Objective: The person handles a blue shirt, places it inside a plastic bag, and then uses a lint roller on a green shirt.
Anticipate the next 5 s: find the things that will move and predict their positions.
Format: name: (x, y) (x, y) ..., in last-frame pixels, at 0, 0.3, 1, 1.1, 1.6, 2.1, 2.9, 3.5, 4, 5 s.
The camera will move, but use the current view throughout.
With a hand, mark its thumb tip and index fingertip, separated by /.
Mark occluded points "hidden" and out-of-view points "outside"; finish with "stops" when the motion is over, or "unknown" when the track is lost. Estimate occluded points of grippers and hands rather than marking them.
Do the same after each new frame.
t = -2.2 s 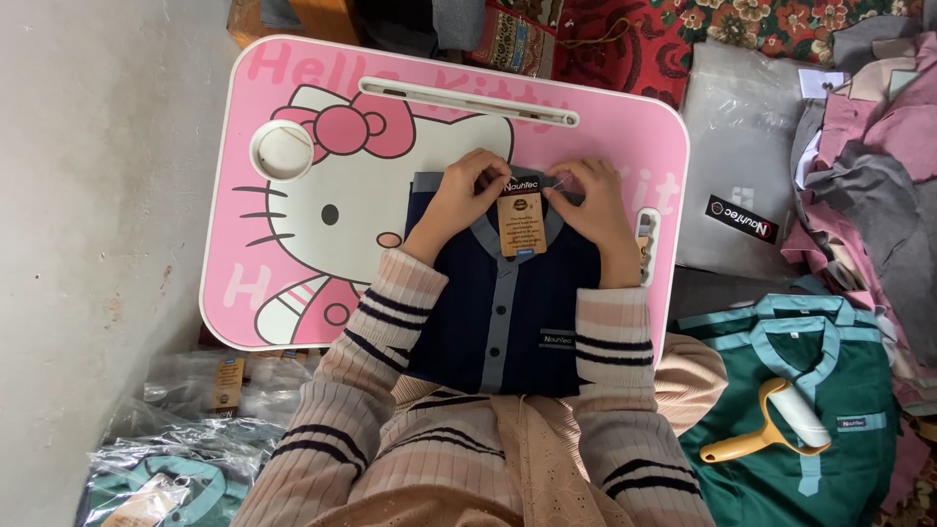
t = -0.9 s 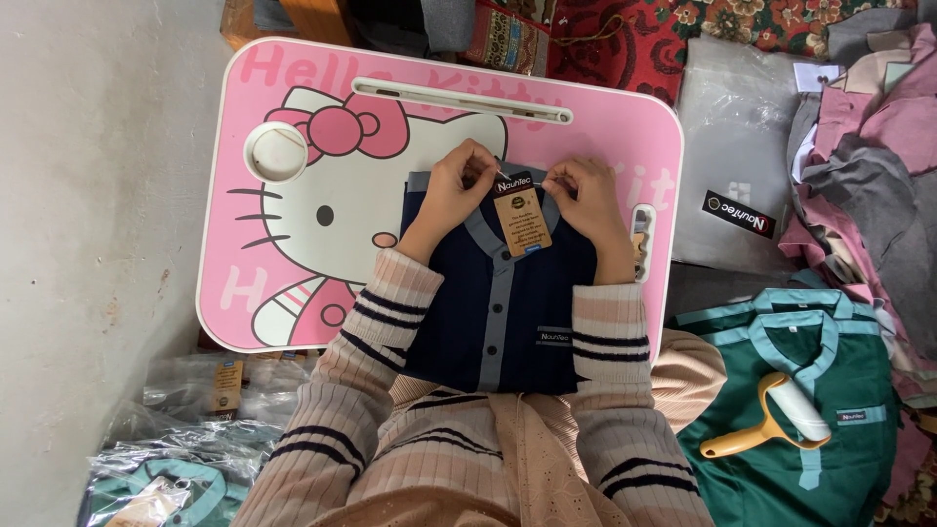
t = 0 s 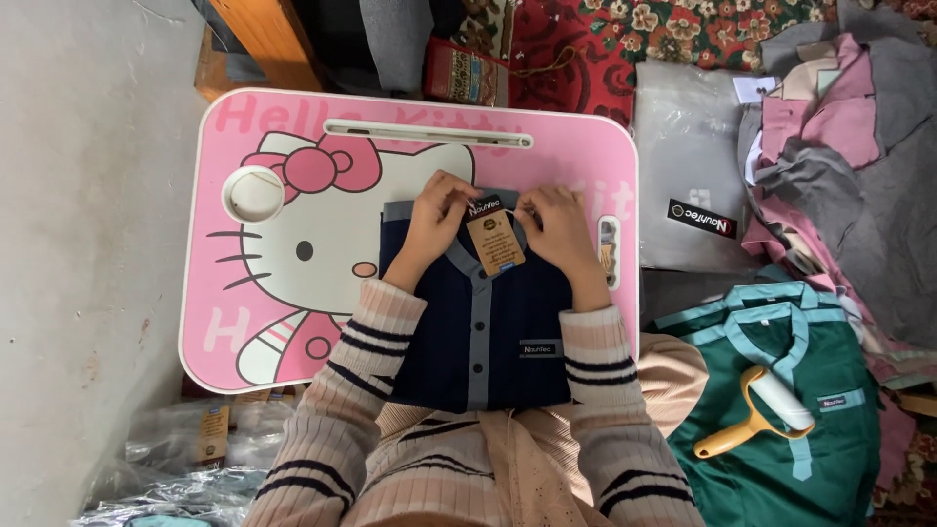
brown cardboard hang tag with white string: (495, 237) (489, 246) (486, 248) (487, 248) (511, 243) (489, 240) (495, 246) (501, 258) (466, 241) (471, 236)
left hand: (459, 193)/(474, 194) (473, 203)/(487, 206) (475, 211)/(483, 209) (480, 208)/(491, 208) (476, 201)/(496, 199) (477, 208)/(492, 203) (482, 195)/(495, 195) (469, 230)/(465, 227) (465, 182)/(465, 188) (482, 170)/(482, 173)
right hand: (519, 211)/(521, 209) (510, 236)/(512, 235) (514, 132)/(502, 134) (469, 120)/(454, 124) (267, 197)/(255, 182) (513, 244)/(509, 215) (503, 188)/(500, 195) (502, 204)/(497, 209) (491, 239)/(488, 246) (495, 185)/(490, 181)

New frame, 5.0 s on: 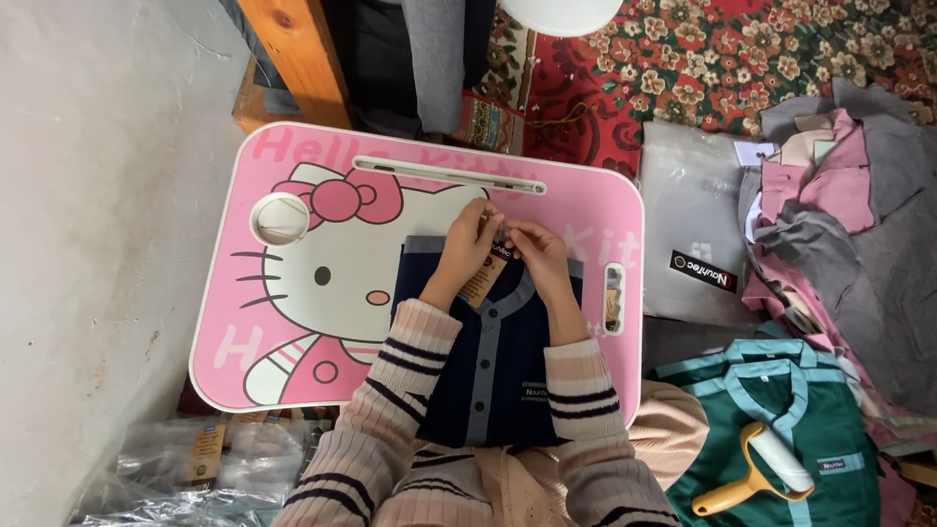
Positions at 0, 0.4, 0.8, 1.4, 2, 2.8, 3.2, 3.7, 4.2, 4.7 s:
left hand: (499, 213)/(500, 216) (507, 218)/(504, 219) (496, 233)/(514, 218) (503, 241)/(511, 222) (505, 242)/(508, 231) (501, 238)/(507, 230) (502, 240)/(506, 231) (503, 236)/(507, 230) (501, 234)/(506, 231) (509, 238)/(507, 231)

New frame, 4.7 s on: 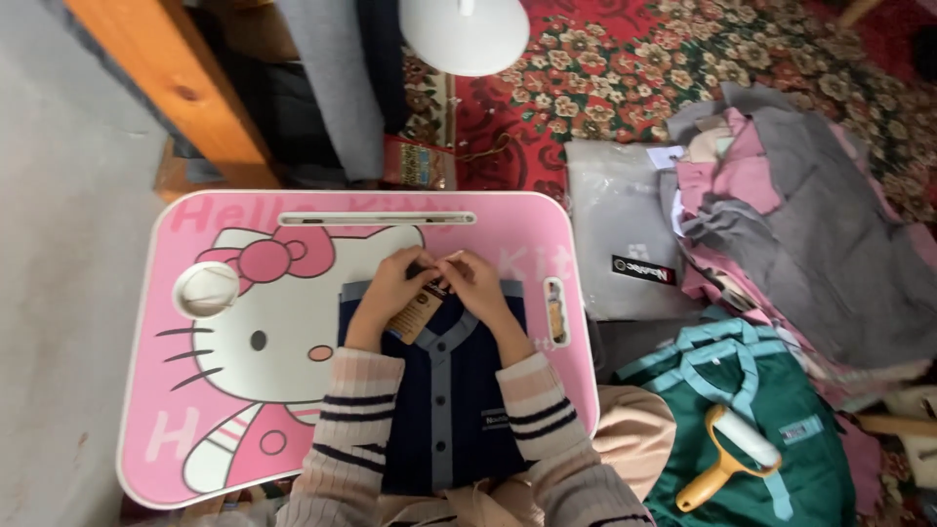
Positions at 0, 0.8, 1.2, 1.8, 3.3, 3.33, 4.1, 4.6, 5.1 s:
left hand: (439, 270)/(436, 264) (442, 273)/(438, 270) (441, 274)/(438, 270) (433, 273)/(435, 268) (442, 289)/(436, 270) (441, 289)/(436, 270) (433, 281)/(437, 271) stops

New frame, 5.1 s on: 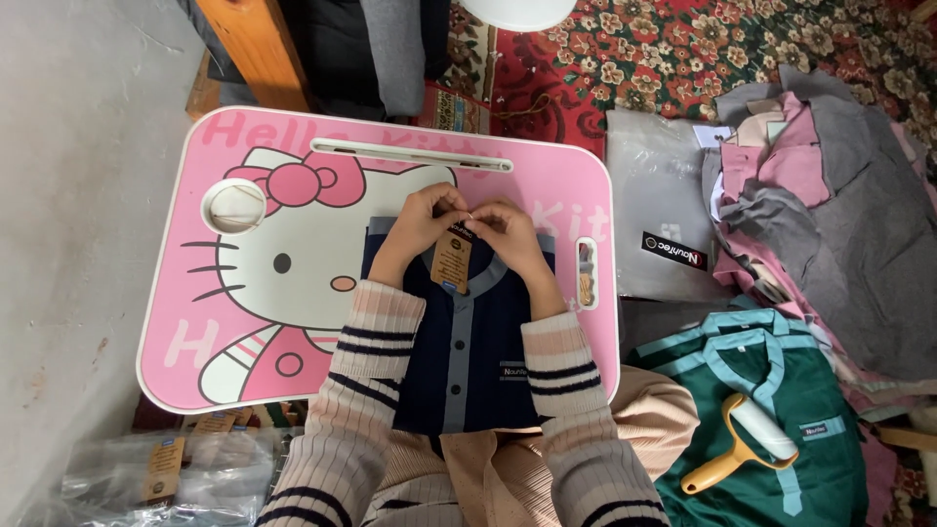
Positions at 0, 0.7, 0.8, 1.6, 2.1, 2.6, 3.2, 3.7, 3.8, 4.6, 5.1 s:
left hand: (465, 215)/(467, 208) (458, 211)/(460, 198) (458, 208)/(461, 196) (460, 205)/(464, 196) (460, 203)/(460, 191) (468, 200)/(468, 188) (457, 210)/(478, 198) (469, 217)/(472, 208) (466, 215)/(471, 212) stops
right hand: (469, 220)/(469, 214) (483, 214)/(483, 216) (482, 215)/(482, 216) (484, 217)/(490, 229) (481, 211)/(481, 205) (478, 209)/(474, 203) (472, 214)/(467, 209) stops

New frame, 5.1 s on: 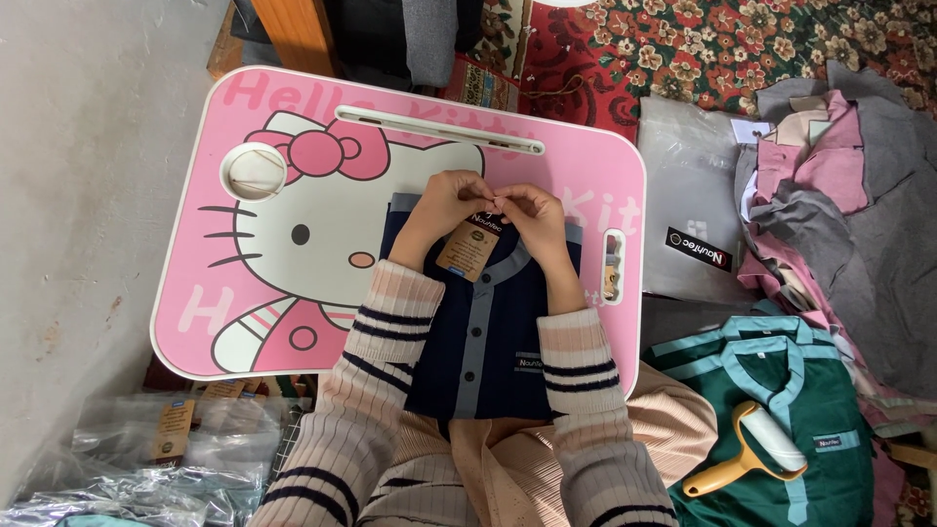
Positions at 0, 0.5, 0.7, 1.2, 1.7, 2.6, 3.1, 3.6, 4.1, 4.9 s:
right hand: (497, 199)/(495, 192) (496, 200)/(494, 193) (498, 199)/(497, 190) (503, 195)/(501, 190) (503, 206)/(516, 180) (506, 200)/(501, 198) (504, 204)/(499, 198) (506, 204)/(499, 199) (506, 202)/(502, 191) (600, 207)/(605, 215)

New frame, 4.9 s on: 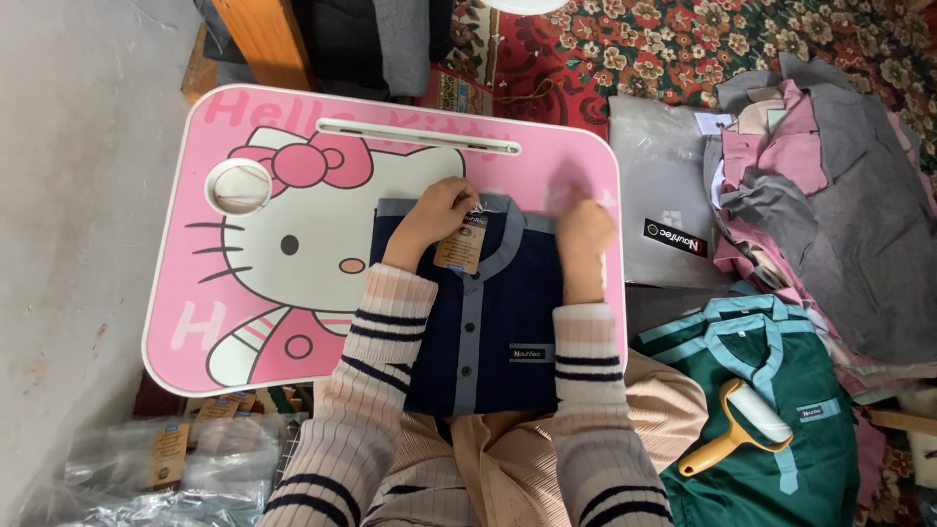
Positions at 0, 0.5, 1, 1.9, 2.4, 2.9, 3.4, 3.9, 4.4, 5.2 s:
left hand: (473, 197)/(477, 201) (473, 195)/(476, 201) (471, 195)/(475, 198) (469, 196)/(473, 201) (470, 198)/(476, 203) (468, 197)/(474, 204) (470, 199)/(476, 203) (470, 199)/(476, 200) (463, 192)/(476, 187) (451, 176)/(449, 158)
right hand: (578, 203)/(584, 211) (575, 203)/(570, 193) (510, 202)/(511, 184) (477, 212)/(481, 208) (484, 207)/(482, 203) (484, 210)/(482, 206) (484, 209)/(482, 203) (497, 212)/(494, 213) (497, 209)/(496, 211) (511, 200)/(506, 194)

